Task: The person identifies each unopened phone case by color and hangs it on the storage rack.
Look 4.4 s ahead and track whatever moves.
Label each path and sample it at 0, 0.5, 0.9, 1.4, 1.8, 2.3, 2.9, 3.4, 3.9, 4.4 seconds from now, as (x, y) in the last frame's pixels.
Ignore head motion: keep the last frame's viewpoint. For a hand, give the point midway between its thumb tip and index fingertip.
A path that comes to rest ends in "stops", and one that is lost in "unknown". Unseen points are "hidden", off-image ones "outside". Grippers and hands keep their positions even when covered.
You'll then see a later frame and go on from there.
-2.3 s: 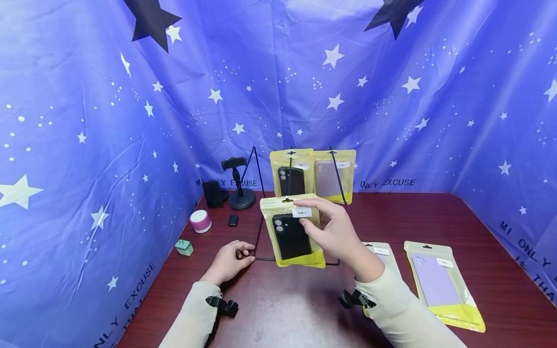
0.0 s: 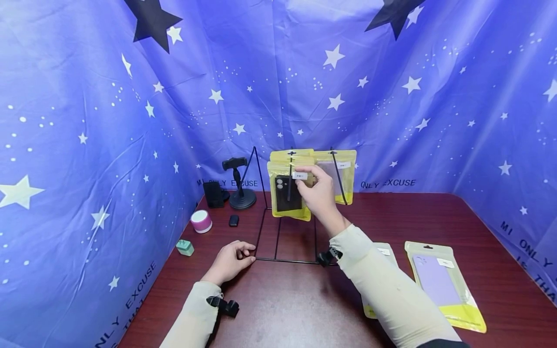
right hand: (300, 174) (300, 174) (301, 175) (304, 178) (315, 183) (332, 194) (369, 216) (412, 224) (446, 224) (457, 234)

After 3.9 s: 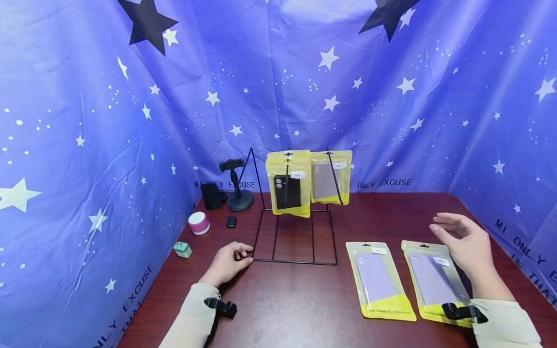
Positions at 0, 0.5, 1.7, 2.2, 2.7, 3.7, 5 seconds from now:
purple phone case in yellow pouch: (437, 282) (437, 282) (437, 282) (437, 282) (437, 283) (439, 280) (447, 260)
right hand: (440, 222) (451, 232) (451, 243) (445, 249) (444, 254) (448, 250) (456, 235)

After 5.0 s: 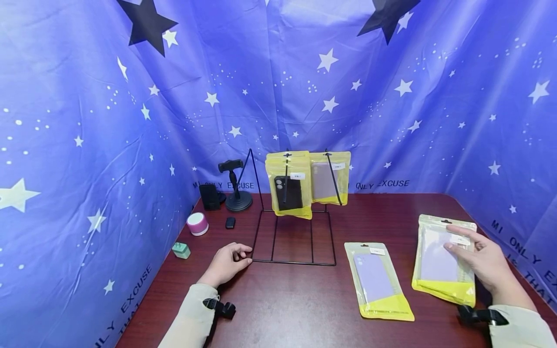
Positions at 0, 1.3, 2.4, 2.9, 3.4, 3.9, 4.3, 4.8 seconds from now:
purple phone case in yellow pouch: (445, 259) (437, 240) (414, 203) (415, 207) (409, 212) (401, 217) (391, 220) (374, 223)
right hand: (453, 236) (449, 217) (430, 182) (431, 185) (422, 192) (413, 200) (403, 204) (384, 211)

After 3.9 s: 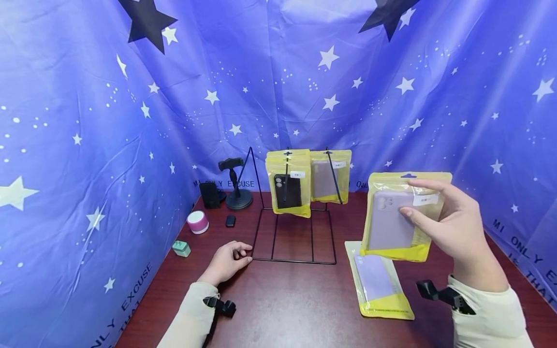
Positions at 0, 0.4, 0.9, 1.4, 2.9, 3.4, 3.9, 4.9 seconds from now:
purple phone case in yellow pouch: (402, 217) (391, 219) (375, 223) (359, 230) (342, 231) (339, 220) (337, 204) (333, 189)
right hand: (414, 199) (404, 204) (385, 210) (368, 217) (351, 218) (350, 206) (347, 190) (343, 173)

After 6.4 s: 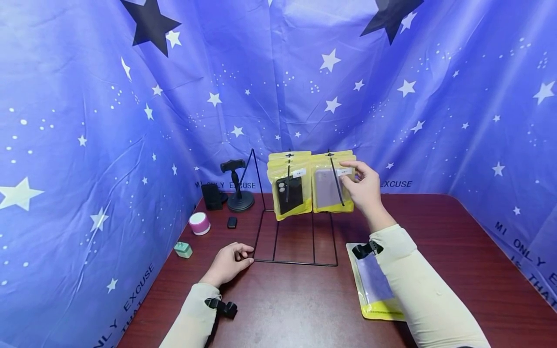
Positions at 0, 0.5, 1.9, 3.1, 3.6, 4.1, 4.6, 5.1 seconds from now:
right hand: (346, 170) (347, 171) (372, 201) (390, 233) (385, 246) (385, 250) (384, 253) (384, 258)

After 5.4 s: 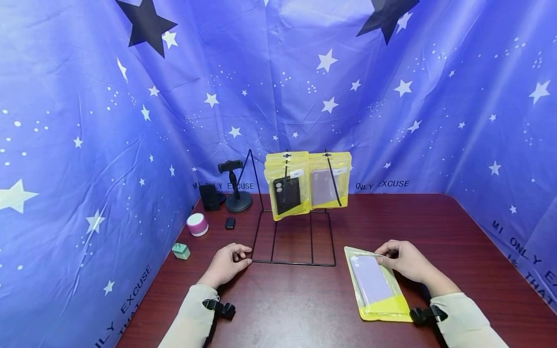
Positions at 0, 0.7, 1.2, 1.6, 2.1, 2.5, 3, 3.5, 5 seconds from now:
purple phone case in yellow pouch: (376, 283) (378, 276) (376, 271) (377, 269) (380, 263) (379, 253) (381, 226) (386, 212) (368, 234)
right hand: (382, 259) (382, 247) (383, 245) (383, 243) (383, 239) (384, 231) (389, 214) (398, 197) (382, 217)

